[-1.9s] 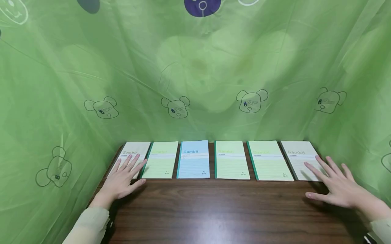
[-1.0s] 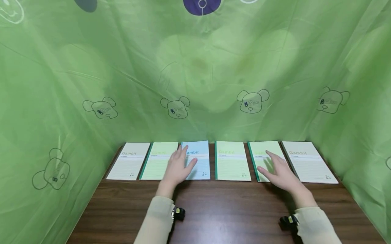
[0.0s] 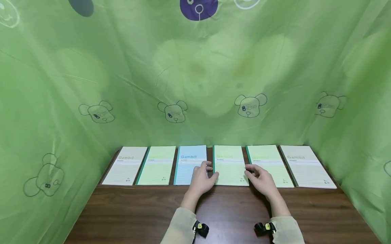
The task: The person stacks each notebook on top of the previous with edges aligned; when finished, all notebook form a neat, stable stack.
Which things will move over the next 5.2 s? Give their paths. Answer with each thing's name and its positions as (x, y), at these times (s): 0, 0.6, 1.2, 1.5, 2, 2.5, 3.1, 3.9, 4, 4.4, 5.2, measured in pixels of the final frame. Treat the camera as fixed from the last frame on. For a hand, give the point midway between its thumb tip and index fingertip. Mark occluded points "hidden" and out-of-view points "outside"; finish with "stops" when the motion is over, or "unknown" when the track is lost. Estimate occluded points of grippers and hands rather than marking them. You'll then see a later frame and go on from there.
light green notebook: (230, 165) (230, 165) (231, 163) (230, 162) (220, 161) (203, 159) (192, 163) stops
left hand: (213, 169) (215, 168) (215, 168) (214, 168) (202, 168) (186, 164) (176, 168) (175, 171) (175, 171) (175, 171) (214, 168)
right hand: (245, 169) (246, 169) (245, 171) (244, 171) (234, 170) (216, 166) (203, 168) (204, 169) (203, 170) (204, 170) (236, 167)

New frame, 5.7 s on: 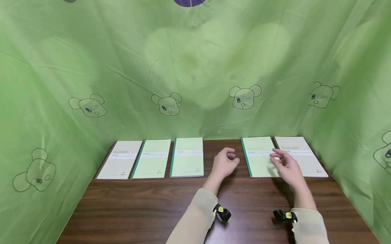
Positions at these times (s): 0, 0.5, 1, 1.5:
left hand: (236, 156) (248, 163) (249, 164) (242, 163)
right hand: (272, 155) (287, 162) (283, 165) (276, 168)

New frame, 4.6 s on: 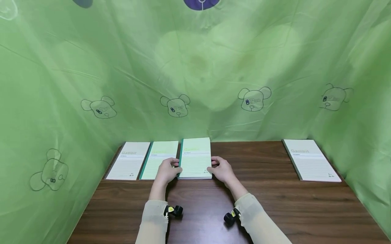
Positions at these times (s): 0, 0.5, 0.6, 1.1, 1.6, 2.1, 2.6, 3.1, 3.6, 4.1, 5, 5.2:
pale gray notebook: (310, 160) (310, 160) (310, 160) (310, 160) (310, 160) (310, 160) (309, 159) (306, 161) (296, 164) (295, 166) (282, 160) (272, 157)
left hand: (178, 166) (177, 167) (177, 167) (177, 165) (206, 157) (251, 160) (282, 164) (285, 171) (284, 173) (282, 173) (264, 167) (254, 164)
right hand: (208, 165) (208, 166) (208, 166) (209, 167) (241, 165) (293, 165) (325, 161) (324, 171) (314, 175) (313, 173) (299, 170) (289, 167)

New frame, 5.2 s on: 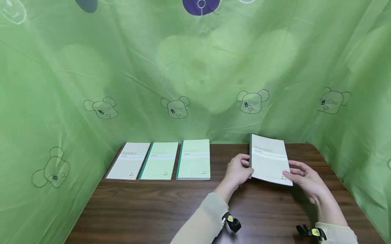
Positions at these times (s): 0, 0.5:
pale gray notebook: (269, 159) (233, 154)
left hand: (252, 166) (215, 162)
right hand: (286, 169) (249, 162)

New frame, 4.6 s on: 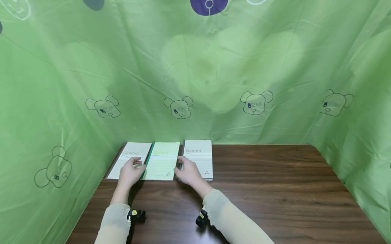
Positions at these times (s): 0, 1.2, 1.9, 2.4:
left hand: (140, 163) (142, 171) (139, 169) (144, 160)
right hand: (175, 163) (171, 170) (167, 168) (176, 162)

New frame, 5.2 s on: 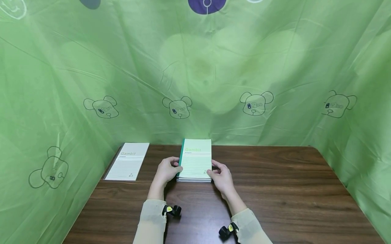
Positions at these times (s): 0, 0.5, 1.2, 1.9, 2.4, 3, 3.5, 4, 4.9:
pale gray notebook: (128, 161) (128, 161) (128, 161) (128, 161) (128, 161) (128, 161) (135, 164) (144, 168) (143, 169)
left hand: (178, 165) (178, 166) (178, 165) (145, 156) (117, 159) (114, 167) (122, 172) (127, 176) (126, 177)
right hand: (208, 166) (208, 168) (207, 167) (173, 163) (155, 164) (153, 169) (154, 172) (156, 174) (158, 173)

